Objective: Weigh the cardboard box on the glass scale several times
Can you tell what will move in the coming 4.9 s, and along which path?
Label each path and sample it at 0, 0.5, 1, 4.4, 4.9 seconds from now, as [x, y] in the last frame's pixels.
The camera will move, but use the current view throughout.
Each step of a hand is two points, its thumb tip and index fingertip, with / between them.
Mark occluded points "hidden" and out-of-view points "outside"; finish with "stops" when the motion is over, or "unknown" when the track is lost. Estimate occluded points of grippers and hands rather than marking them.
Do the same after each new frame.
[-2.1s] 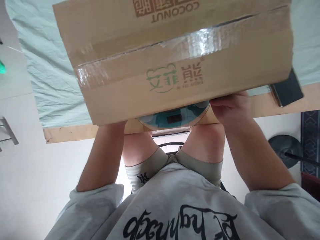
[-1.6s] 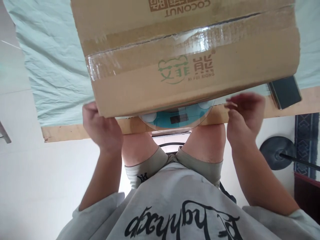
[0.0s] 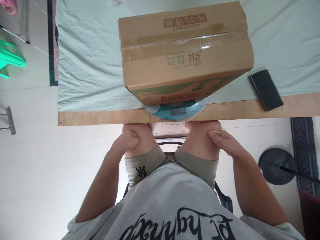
brown cardboard box: [185, 53] [185, 53] [185, 53] [187, 64] [183, 56]
right hand: [208, 132]/[216, 140] [207, 142]/[206, 144] [225, 108]/[240, 82] [245, 73]/[219, 78] [234, 50]/[215, 53]

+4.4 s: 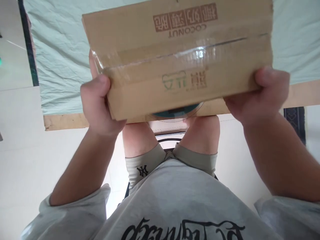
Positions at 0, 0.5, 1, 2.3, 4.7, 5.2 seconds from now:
brown cardboard box: [182, 57] [177, 47] [181, 51] [181, 51] hidden [178, 55]
left hand: [118, 78]/[119, 81] [92, 50]/[109, 67] [138, 155]/[134, 164] [133, 144]/[130, 154] unknown
right hand: [250, 64]/[219, 71] [238, 37]/[214, 42] [212, 142]/[218, 150] [207, 132]/[207, 131] unknown

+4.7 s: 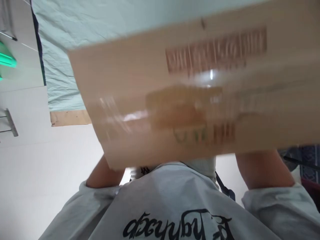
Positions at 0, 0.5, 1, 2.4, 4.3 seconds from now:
brown cardboard box: hidden [179, 45] [180, 45] [180, 45] [179, 173]

